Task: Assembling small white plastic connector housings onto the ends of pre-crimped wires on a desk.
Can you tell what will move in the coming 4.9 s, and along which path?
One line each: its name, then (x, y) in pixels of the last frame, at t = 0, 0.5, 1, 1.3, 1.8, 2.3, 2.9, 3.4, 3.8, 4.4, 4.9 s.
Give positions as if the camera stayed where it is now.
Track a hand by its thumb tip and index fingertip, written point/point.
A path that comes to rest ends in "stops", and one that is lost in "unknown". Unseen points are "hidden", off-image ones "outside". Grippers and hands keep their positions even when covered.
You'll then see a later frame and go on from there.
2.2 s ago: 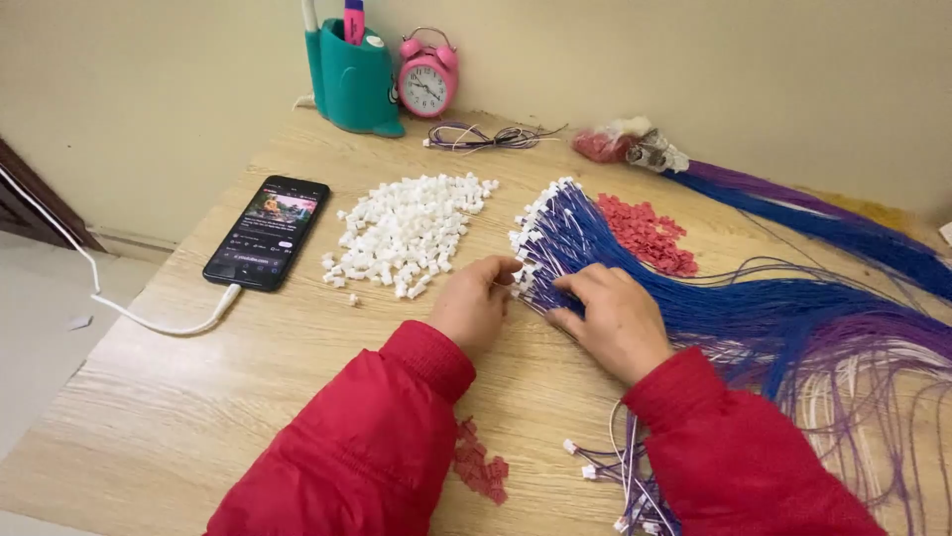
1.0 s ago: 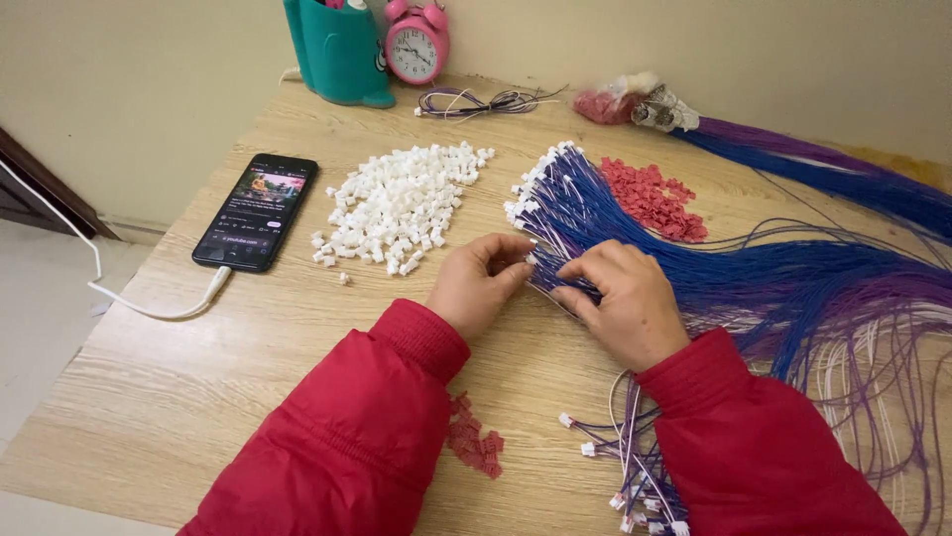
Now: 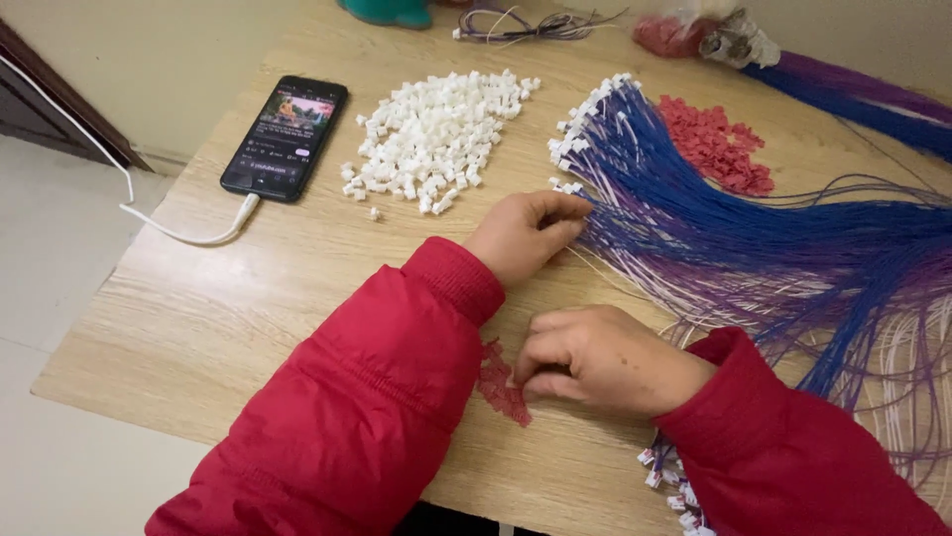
left hand: (576, 235)/(591, 215) (569, 232)/(585, 212) (572, 231)/(577, 216) (581, 233)/(579, 221) (585, 232)/(586, 221) (580, 233)/(578, 220) (581, 225)/(581, 225) (577, 226)/(581, 229) (575, 234)/(581, 224) (577, 230)/(579, 226) (579, 216)/(579, 233)
right hand: (522, 395)/(525, 383) (566, 290)/(546, 277) (609, 231)/(603, 223) (596, 227)/(591, 216) (596, 230)/(590, 217) (587, 233)/(587, 223) (603, 234)/(597, 189) (592, 234)/(587, 220) (598, 237)/(600, 226) (595, 245)/(597, 237) (586, 243)/(597, 235)

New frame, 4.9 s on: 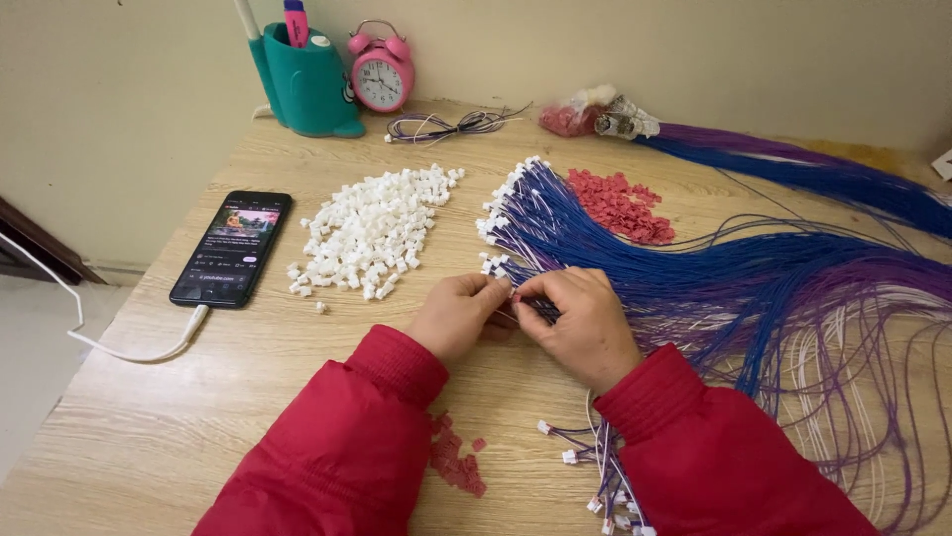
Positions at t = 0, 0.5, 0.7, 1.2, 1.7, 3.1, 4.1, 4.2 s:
left hand: (510, 281)/(514, 295) (511, 279)/(515, 298) (508, 281)/(514, 294) (507, 281)/(514, 289) (508, 280)/(515, 288) (513, 306)/(516, 287) (517, 295)/(519, 293) (514, 287)/(519, 298)
right hand: (514, 306)/(521, 298) (514, 299)/(521, 296) (512, 298)/(519, 294) (516, 293)/(512, 290) (525, 294)/(518, 282) (501, 349)/(491, 339) (532, 299)/(524, 274) (530, 299)/(517, 272)

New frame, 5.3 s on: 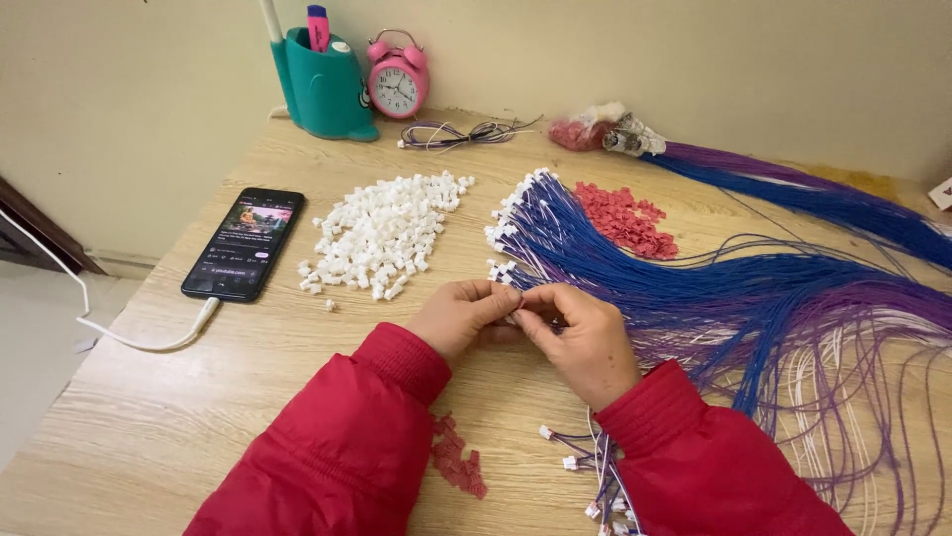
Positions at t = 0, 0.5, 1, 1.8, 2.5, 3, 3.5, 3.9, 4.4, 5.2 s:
left hand: (526, 292)/(522, 302) (514, 291)/(522, 287) (517, 292)/(519, 288) (524, 293)/(513, 279) (528, 294)/(519, 280) (520, 289)/(514, 272) (516, 288)/(512, 272) (513, 289)/(513, 272) (511, 290)/(512, 276) (511, 293)/(508, 283)

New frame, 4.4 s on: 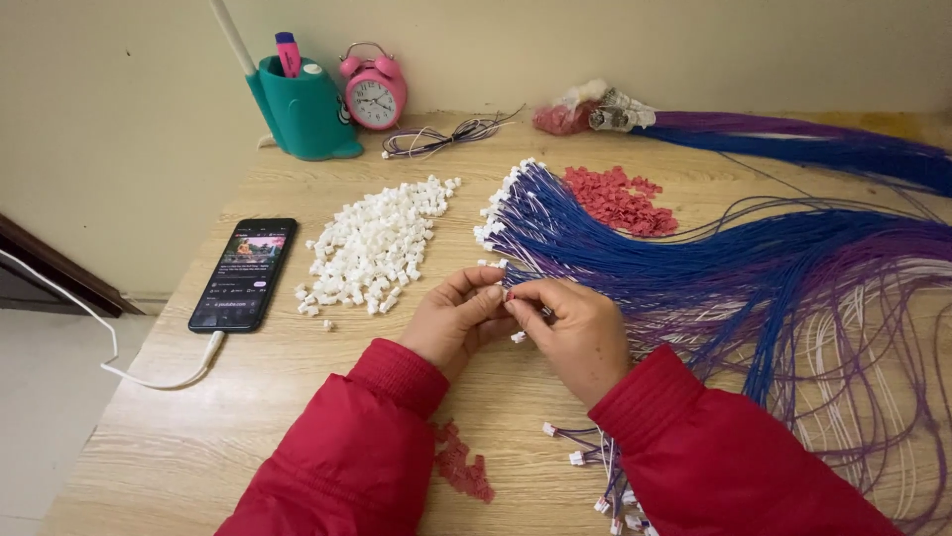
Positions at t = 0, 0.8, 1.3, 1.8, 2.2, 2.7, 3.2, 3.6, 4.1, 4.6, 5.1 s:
purple and white wire harness with white connectors: (506, 305) (508, 306) (506, 318) (522, 346) (529, 357) (550, 341) (547, 340) (555, 346) (555, 344) (544, 338) (546, 338)
left hand: (501, 289)/(502, 274) (503, 292)/(500, 281) (497, 281)/(502, 273) (494, 305)/(502, 284) (517, 331)/(520, 315) (509, 313)/(512, 312) (518, 312)/(526, 300) stops
right hand: (514, 302)/(510, 297) (513, 305)/(507, 298) (517, 307)/(508, 307) (517, 361)/(515, 352) (524, 381)/(524, 375) (552, 418)/(551, 420) (483, 464)/(476, 448) (472, 462)/(479, 451) (482, 528)/(474, 455) (478, 422)/(477, 412) (489, 446)/(493, 433)

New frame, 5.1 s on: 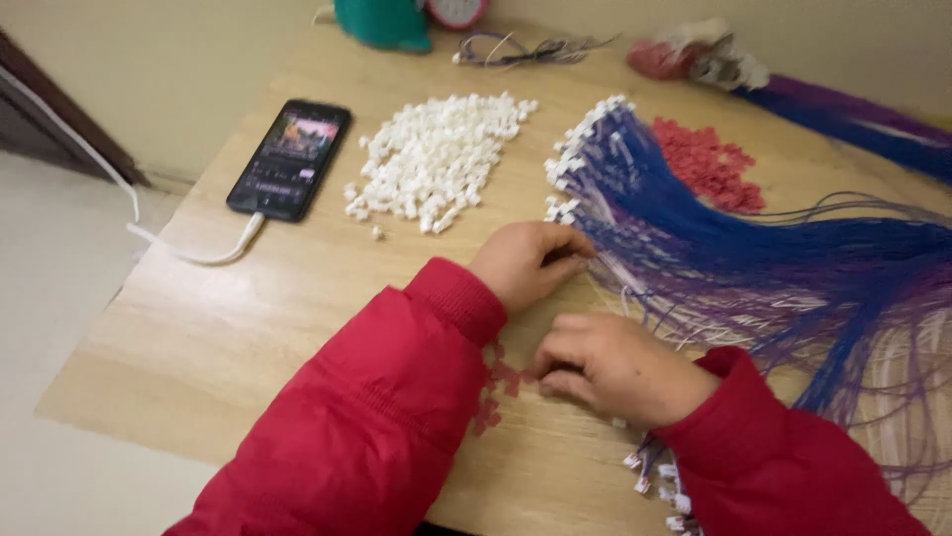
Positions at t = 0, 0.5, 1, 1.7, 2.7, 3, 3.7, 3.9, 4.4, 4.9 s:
purple and white wire harness with white connectors: (607, 293) (609, 296) (605, 275) (603, 275) (598, 272) (596, 269) (593, 263) (581, 262) stops
left hand: (586, 265)/(591, 253) (579, 263)/(591, 257) (587, 262)/(597, 250) (597, 252)/(596, 252) (588, 254)/(591, 254) (588, 254)/(591, 253) (580, 255)/(590, 241) (578, 253)/(586, 231) (580, 256)/(583, 242) (583, 250)/(579, 235)
right hand: (533, 389)/(538, 376) (541, 374)/(539, 366) (612, 249)/(602, 249) (610, 245)/(598, 253) (603, 257)/(596, 235) (596, 263)/(600, 243) (607, 263)/(608, 247) (592, 269)/(600, 258) stops

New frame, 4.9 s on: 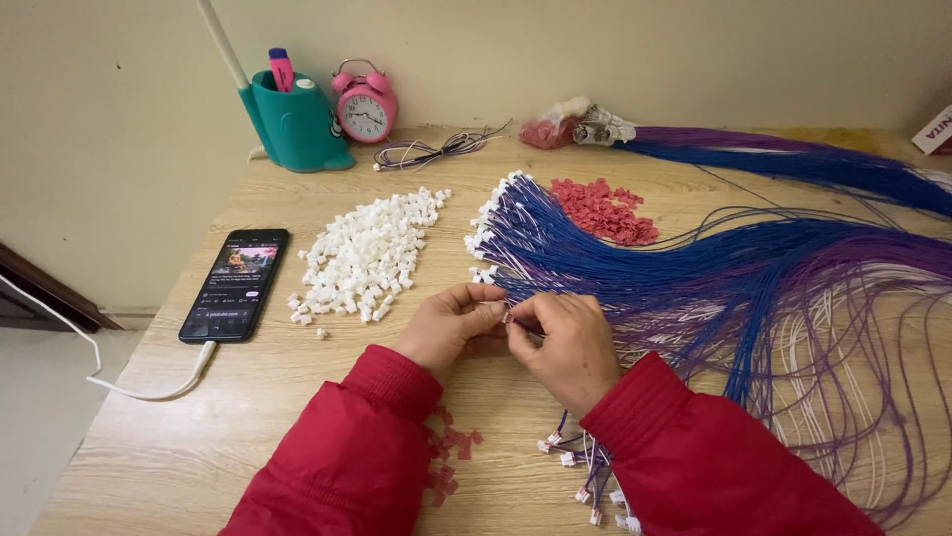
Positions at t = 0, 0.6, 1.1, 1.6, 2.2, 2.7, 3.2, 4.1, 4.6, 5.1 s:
purple and white wire harness with white connectors: (506, 319) (502, 316) (501, 313) (501, 309) (500, 309) (502, 309) (503, 310) (503, 311) (504, 313) (536, 355)
left hand: (507, 308)/(503, 295) (505, 309)/(504, 291) (499, 303)/(501, 288) (501, 303)/(500, 286) (500, 304)/(496, 286) (498, 305)/(494, 287) (500, 305)/(493, 283) (504, 307)/(498, 286) (502, 305)/(498, 280) (472, 289)/(477, 273)

